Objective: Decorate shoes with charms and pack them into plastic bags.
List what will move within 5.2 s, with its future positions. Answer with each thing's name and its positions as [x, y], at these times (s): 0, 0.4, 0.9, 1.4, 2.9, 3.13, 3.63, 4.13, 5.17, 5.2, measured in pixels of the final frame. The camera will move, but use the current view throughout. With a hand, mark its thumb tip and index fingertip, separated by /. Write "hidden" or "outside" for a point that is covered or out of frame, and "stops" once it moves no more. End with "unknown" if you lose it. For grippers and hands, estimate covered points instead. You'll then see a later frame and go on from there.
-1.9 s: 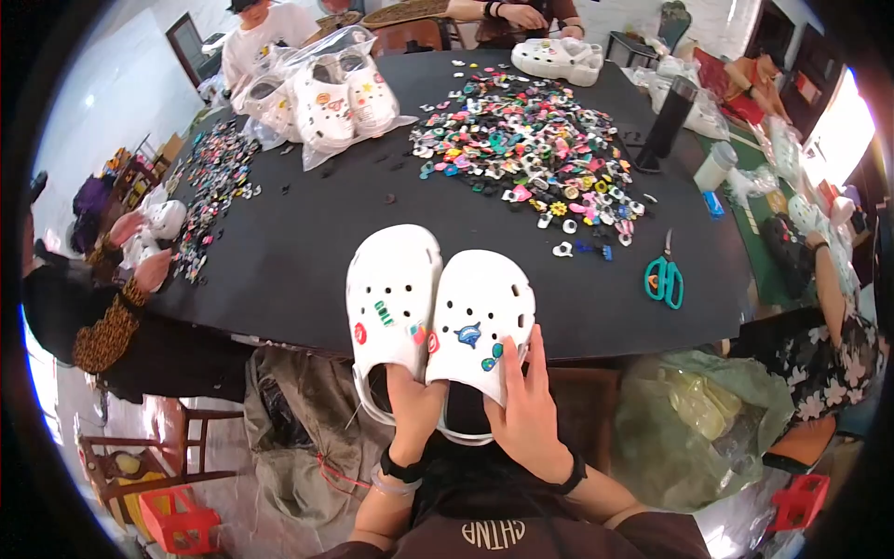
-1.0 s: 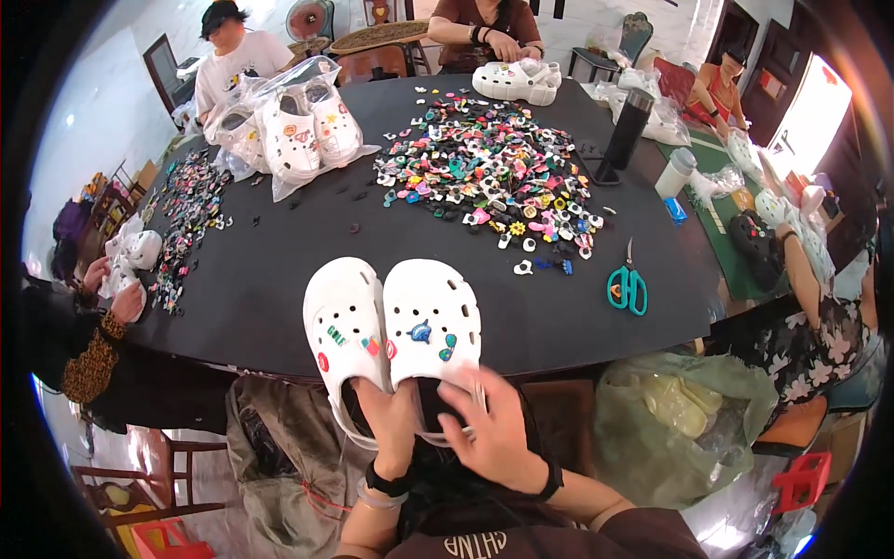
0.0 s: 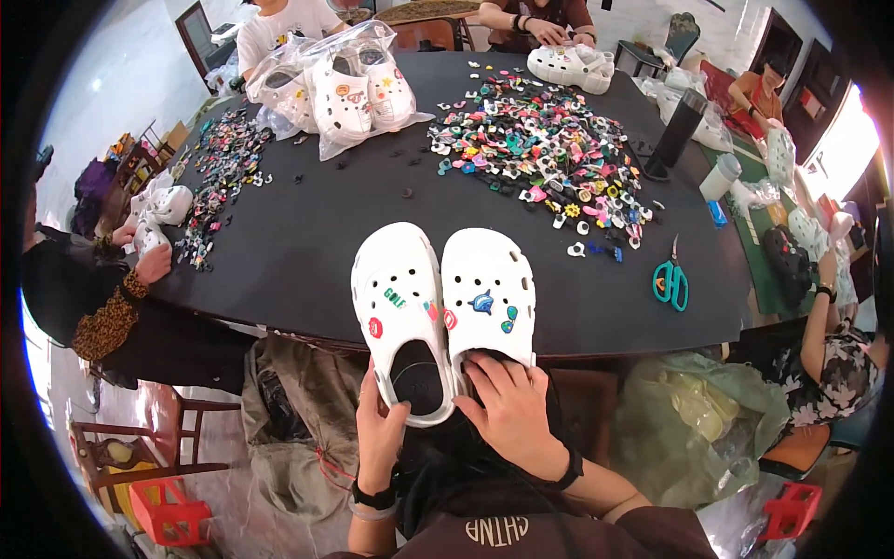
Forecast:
white clog with red and green charms: [401, 319] [403, 325] [387, 313] [654, 337] [756, 246] stops
white clog with blue shark charm: [487, 307] [493, 303] [480, 305] [716, 341] [749, 207] stops
white clog with yellow star charm: [342, 95] [342, 95] [342, 95] [342, 95] [342, 95] [342, 95] [339, 107] [301, 72] [437, 347] [434, 347]
white clog with number and basketball charms: [387, 87] [387, 87] [387, 87] [387, 87] [387, 87] [387, 87] [381, 96] [343, 60] [459, 267] [455, 267]
clear plastic slipper bag: [363, 91] [363, 91] [363, 91] [363, 91] [363, 91] [363, 91] [360, 102] [316, 69] [461, 317] [458, 317]
left hand: [405, 405]/[382, 358] [406, 412]/[383, 365] [408, 417]/[378, 374] [451, 301]/[440, 271] [336, 176]/[320, 166] [342, 142]/[338, 153] [363, 119]/[367, 124] [297, 111]/[301, 98] [335, 293]/[351, 296] [335, 295]/[350, 298]
right hand: [460, 399]/[473, 367] [462, 395]/[473, 363] [439, 376]/[464, 369] [691, 379]/[689, 376] [486, 307]/[482, 296] [488, 311]/[484, 302] [487, 321]/[484, 307] [480, 324]/[478, 312] [541, 364]/[532, 330] [536, 364]/[526, 324]

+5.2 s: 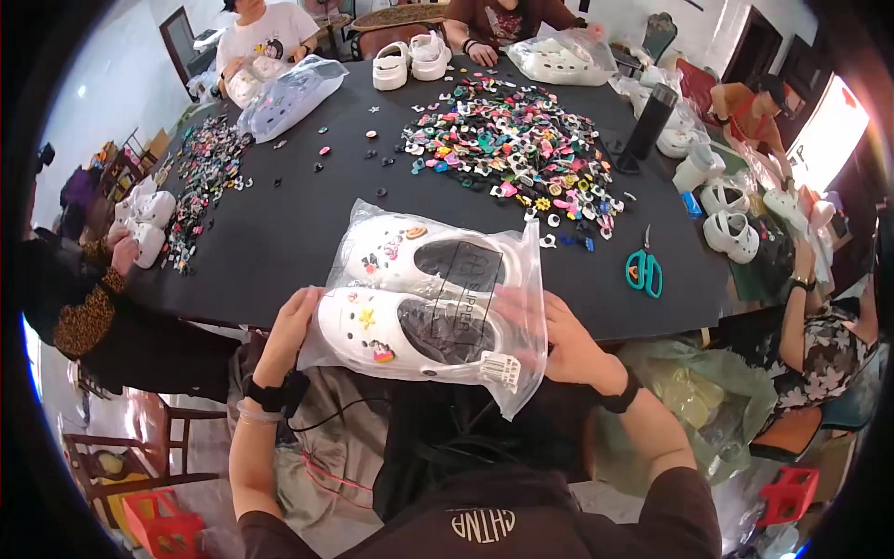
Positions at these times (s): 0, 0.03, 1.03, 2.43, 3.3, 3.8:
white clog with yellow star charm: [412, 335] [410, 336] [455, 374] [489, 339] [478, 265] [486, 245]
white clog with number and basketball charms: [430, 257] [427, 257] [472, 287] [525, 252] [525, 201] [540, 206]
clear plastic slipper bag: [433, 303] [430, 303] [426, 324] [400, 282] [242, 272] [457, 363]
left hand: [314, 290]/[329, 293] [314, 292]/[328, 295] [288, 296]/[294, 303] [307, 331]/[305, 316] [196, 347]/[200, 326] [357, 468]/[376, 402]
right hand: [515, 350]/[503, 315] [510, 350]/[497, 309] [550, 340]/[535, 329] [579, 324]/[576, 311] [559, 256]/[560, 239] [501, 375]/[472, 351]

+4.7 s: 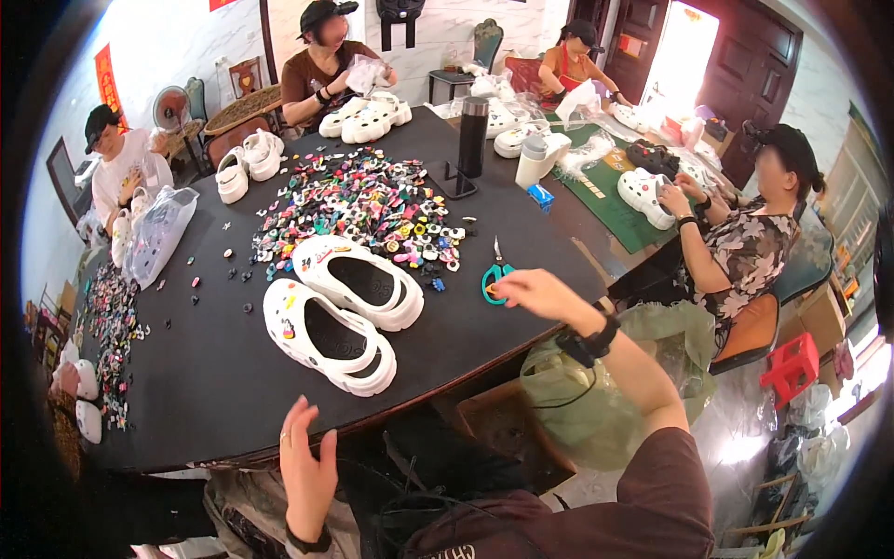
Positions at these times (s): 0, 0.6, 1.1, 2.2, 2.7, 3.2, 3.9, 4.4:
white clog with yellow star charm: [327, 337] [308, 340] [280, 377] stops
white clog with number and basketball charms: [358, 282] [344, 285] [356, 351] [358, 359] stops
left hand: [331, 441]/[314, 415] [363, 394]/[344, 372] [305, 461]/[285, 432] [376, 452]/[373, 450] [371, 475]/[374, 473] [376, 485]/[373, 486] [342, 412]/[328, 397] [339, 410]/[331, 412]
right hand: [499, 289]/[494, 287] [394, 280]/[384, 263] [415, 363]/[409, 339] [425, 426]/[430, 423] [430, 448]/[434, 444] [450, 437]/[450, 437] [496, 269]/[513, 263] [493, 281]/[510, 273]

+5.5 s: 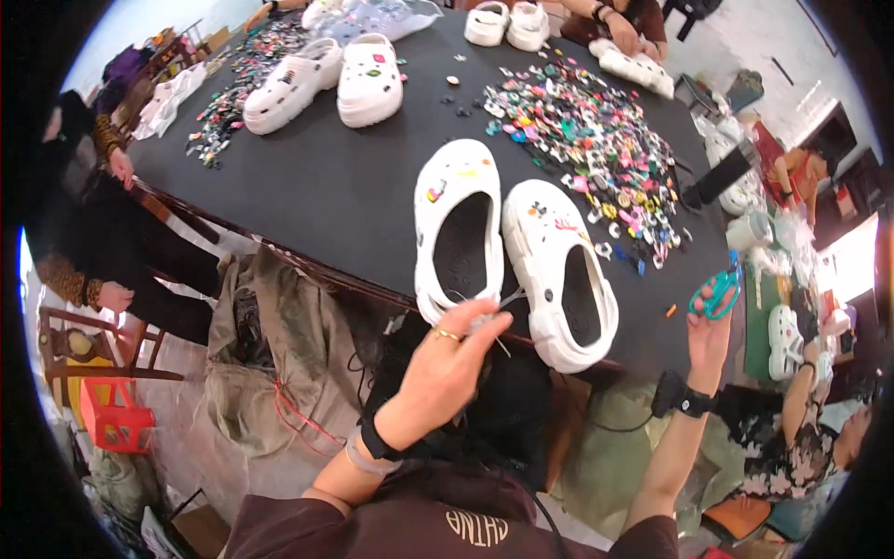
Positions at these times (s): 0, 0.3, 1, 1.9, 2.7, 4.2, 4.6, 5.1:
white clog with yellow star charm: [458, 231] [462, 224] [461, 227] [457, 225] [457, 228] [531, 242] [484, 251] [480, 238]
white clog with number and basketball charms: [559, 273] [559, 273] [559, 273] [559, 273] [553, 285] [641, 218] [598, 226] [593, 208]
teal scissors: [718, 291] [691, 356] [667, 338] [685, 272] [685, 283] stops
left hand: [477, 342]/[501, 320] [462, 317]/[473, 306] [462, 337]/[473, 302] [463, 333]/[455, 312] [426, 311]/[398, 264] [419, 152]/[403, 125] [385, 52]/[351, 38] [370, 68]/[337, 51]
right hand: [731, 291]/[711, 280] [718, 385]/[666, 345] [664, 336]/[663, 326] [671, 298]/[676, 284] [561, 337]/[598, 293] [539, 313]/[578, 280] [508, 329]/[535, 319] [502, 320]/[530, 302]

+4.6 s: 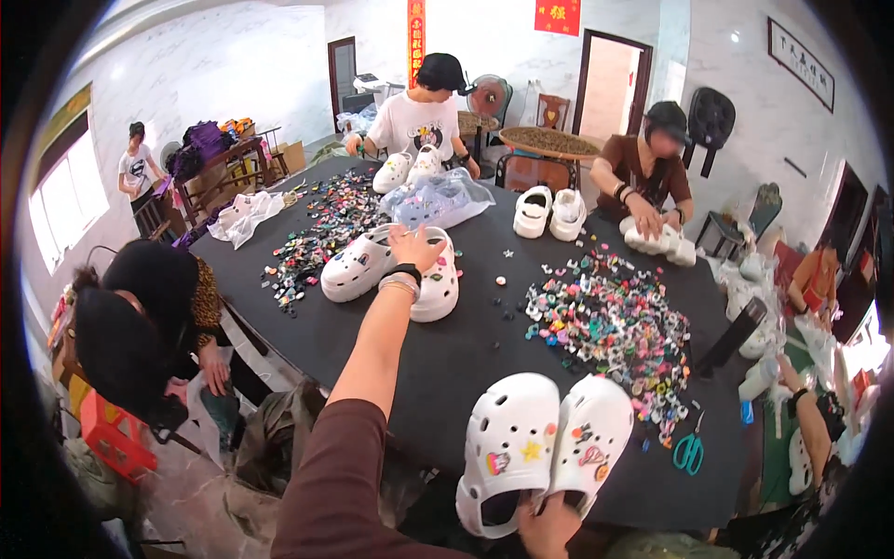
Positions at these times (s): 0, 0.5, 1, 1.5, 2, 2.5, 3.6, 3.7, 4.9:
white clog with yellow star charm: [508, 450] [507, 443] [717, 482] [786, 481] [825, 466] [825, 466] hidden hidden hidden
white clog with number and basketball charms: [591, 440] [586, 431] [759, 498] [802, 500] hidden hidden hidden hidden hidden
white clog with pink and green charms: [433, 277] [435, 275] [428, 277] [507, 342] [522, 508] [518, 496] [509, 443] stops
white clog with blue and pink charms: [358, 266] [363, 265] [339, 253] [420, 342] [501, 439] [519, 434] [587, 446] stops
left hand: [444, 249]/[415, 227] [431, 263]/[402, 236] [402, 257]/[398, 230] [437, 329]/[431, 303] [483, 493]/[502, 461] [456, 458]/[486, 391] [471, 490]/[478, 444] [468, 490]/[476, 444] [498, 536]/[505, 532]
right hand: [523, 500]/[546, 493] [518, 494]/[543, 482] [688, 513]/[693, 498] [784, 450]/[782, 451] [547, 466]/[540, 439] [558, 456]/[557, 444] [596, 491]/[612, 471] [596, 494]/[610, 474] [701, 454]/[708, 447]

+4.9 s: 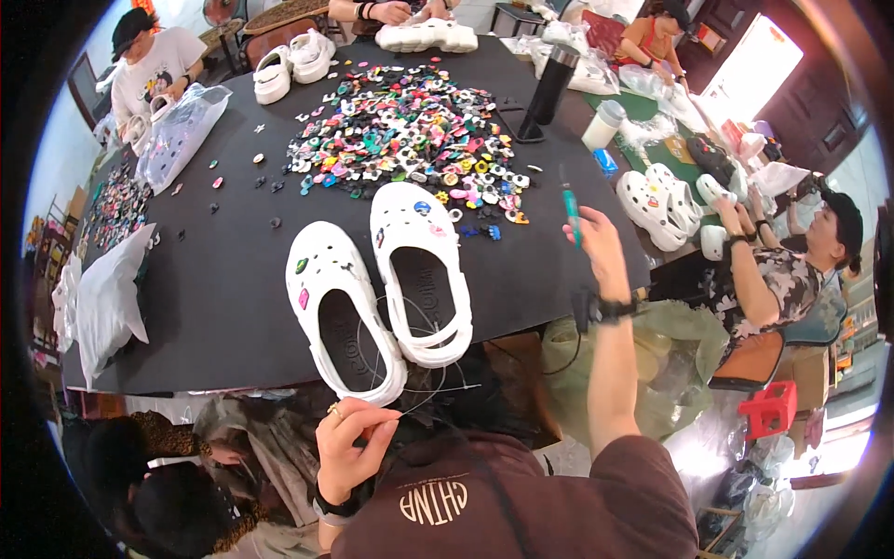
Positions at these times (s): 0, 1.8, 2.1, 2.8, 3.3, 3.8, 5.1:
teal scissors: [570, 210] [565, 254] stops
thin white plastic string: [426, 395] [295, 421] [308, 403] [583, 291] hidden hidden hidden
left hand: [392, 421]/[393, 415] [238, 550]/[231, 545] [233, 521]/[231, 518] [308, 442]/[307, 438] [310, 401]/[312, 392] [306, 400]/[298, 382] [364, 389]/[345, 350]
right hand: [574, 218]/[578, 208] [508, 305]/[508, 287] [406, 415]/[390, 401] [599, 285]/[570, 285] [539, 402]/[533, 389] [533, 393]/[545, 385] [450, 331]/[448, 314]

